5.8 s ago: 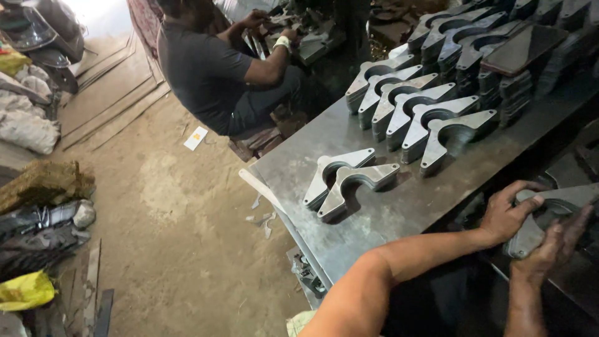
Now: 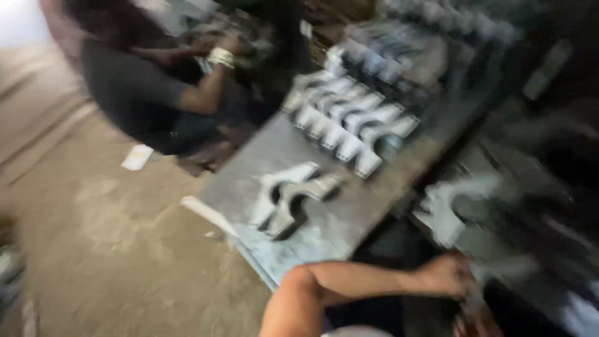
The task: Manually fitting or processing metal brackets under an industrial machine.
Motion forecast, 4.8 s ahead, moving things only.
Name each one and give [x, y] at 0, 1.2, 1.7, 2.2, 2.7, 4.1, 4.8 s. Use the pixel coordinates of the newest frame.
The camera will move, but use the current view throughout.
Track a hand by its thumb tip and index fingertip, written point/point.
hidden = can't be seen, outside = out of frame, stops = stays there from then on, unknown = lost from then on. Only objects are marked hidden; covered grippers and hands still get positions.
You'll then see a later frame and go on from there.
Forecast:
Y-shaped metal bracket: hidden [513, 240] [517, 235] [516, 219] [511, 222] [549, 270] [597, 283]
left hand: [471, 282]/[474, 270] [464, 307]/[468, 310] [461, 312]/[465, 316] [460, 316]/[464, 320] [459, 288]/[462, 290] [509, 262]/[512, 265] [494, 291]/[498, 290]
right hand: [482, 312]/[468, 311] [520, 269]/[500, 273] [523, 262]/[506, 263] [518, 244]/[502, 252] [512, 247]/[497, 255] [523, 282]/[520, 273] [545, 277]/[552, 271]

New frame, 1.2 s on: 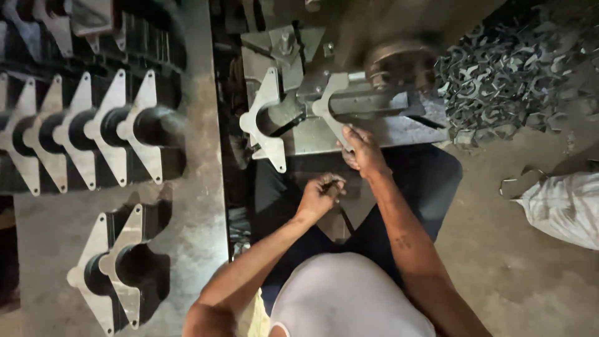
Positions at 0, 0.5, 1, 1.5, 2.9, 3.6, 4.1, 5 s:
Y-shaped metal bracket: [328, 109] [326, 103] [316, 92] [316, 96] [360, 112] [384, 100] [381, 106] [357, 101]
left hand: [340, 184]/[344, 182] [342, 187]/[346, 186] [344, 190]/[348, 189] [329, 172]/[332, 171] [338, 127]/[342, 126] [346, 157]/[347, 153] [364, 114]/[377, 94] [324, 117]/[319, 115]
right hand: [346, 128]/[340, 140] [343, 121]/[337, 130] [331, 111]/[328, 125] [331, 115]/[328, 129] [350, 140]/[345, 135] [358, 125]/[358, 116] [380, 126]/[387, 116] [378, 114]/[378, 101]

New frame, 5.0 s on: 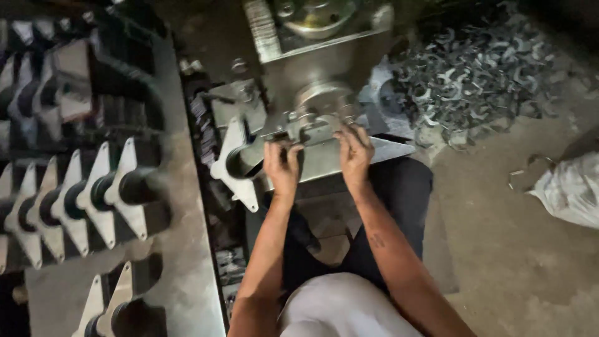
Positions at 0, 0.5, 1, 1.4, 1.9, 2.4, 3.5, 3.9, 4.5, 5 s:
Y-shaped metal bracket: hidden hidden hidden hidden [276, 149] [296, 127] [306, 127] [325, 118] [325, 105] [328, 100]
right hand: [343, 132]/[339, 121] [291, 129]/[283, 115] [289, 172]/[284, 149] [416, 110]/[396, 116] [324, 181]/[308, 186] [316, 137]/[313, 146] [336, 126]/[320, 114] [316, 142]/[312, 139] [316, 133]/[311, 132] [340, 111]/[347, 100]

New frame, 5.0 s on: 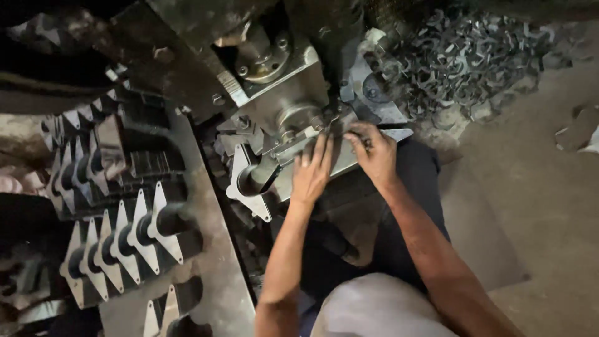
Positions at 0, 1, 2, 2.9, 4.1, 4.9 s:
Y-shaped metal bracket: [335, 126] [319, 140] [339, 129] hidden hidden hidden
Y-shaped metal bracket: hidden hidden hidden [299, 158] [315, 180] [507, 219]
left hand: [324, 158]/[328, 136] [301, 163]/[293, 162] [221, 178]/[224, 186] [299, 177]/[304, 181] [308, 173]/[309, 166] [424, 231]/[424, 212]
right hand: [347, 135]/[353, 124] [345, 142]/[341, 133] [352, 126]/[356, 128] [319, 166]/[320, 178] [349, 189]/[336, 191] [528, 205]/[519, 211]

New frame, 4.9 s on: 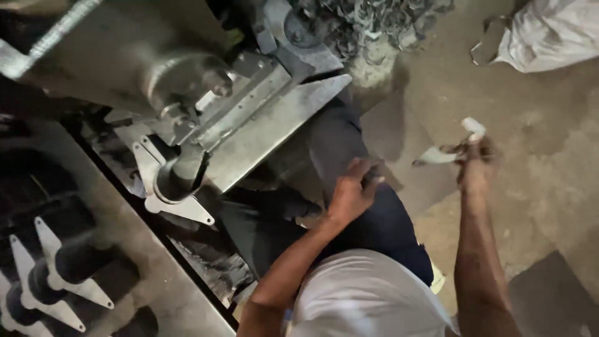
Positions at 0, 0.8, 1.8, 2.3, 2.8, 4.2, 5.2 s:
Y-shaped metal bracket: [454, 150] [413, 179] [390, 171] [401, 177] [404, 181] [389, 176] [410, 194]
left hand: [383, 181]/[380, 162] [369, 166]/[369, 157] [368, 170]/[365, 162] [368, 168]/[365, 162] [368, 167]/[368, 159] [371, 174]/[372, 164] [366, 173]/[367, 165]
right hand: [472, 133]/[463, 140] [422, 171]/[413, 178] [397, 169]/[391, 170] [410, 175]/[406, 180] [409, 174]/[404, 183] [393, 183]/[396, 195] [413, 179]/[408, 187]

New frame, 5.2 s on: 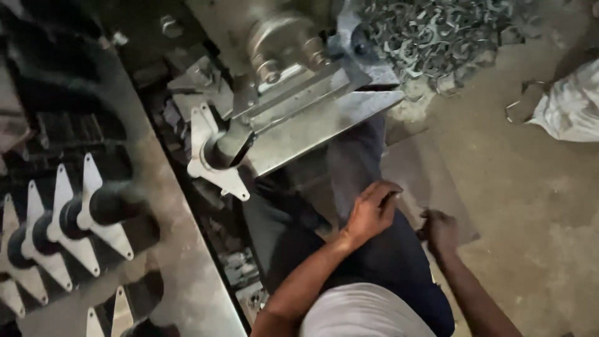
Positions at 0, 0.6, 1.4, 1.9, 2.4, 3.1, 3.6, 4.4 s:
Y-shaped metal bracket: [424, 223] [400, 211] [347, 185] [320, 172] [315, 102] [303, 78] [320, 85] [277, 103]
left hand: [394, 193]/[397, 186] [396, 191]/[399, 184] [323, 158]/[341, 151] [292, 142]/[291, 133] [291, 140]/[284, 128] [328, 161]/[329, 161] [315, 152]/[314, 146] [274, 134]/[245, 121]
right hand: [429, 208]/[422, 215] [417, 213]/[415, 216] [374, 218]/[359, 196] [318, 234]/[313, 205] [315, 136]/[309, 127] [297, 120]/[297, 110] [300, 123]/[303, 100] [310, 117]/[306, 104]

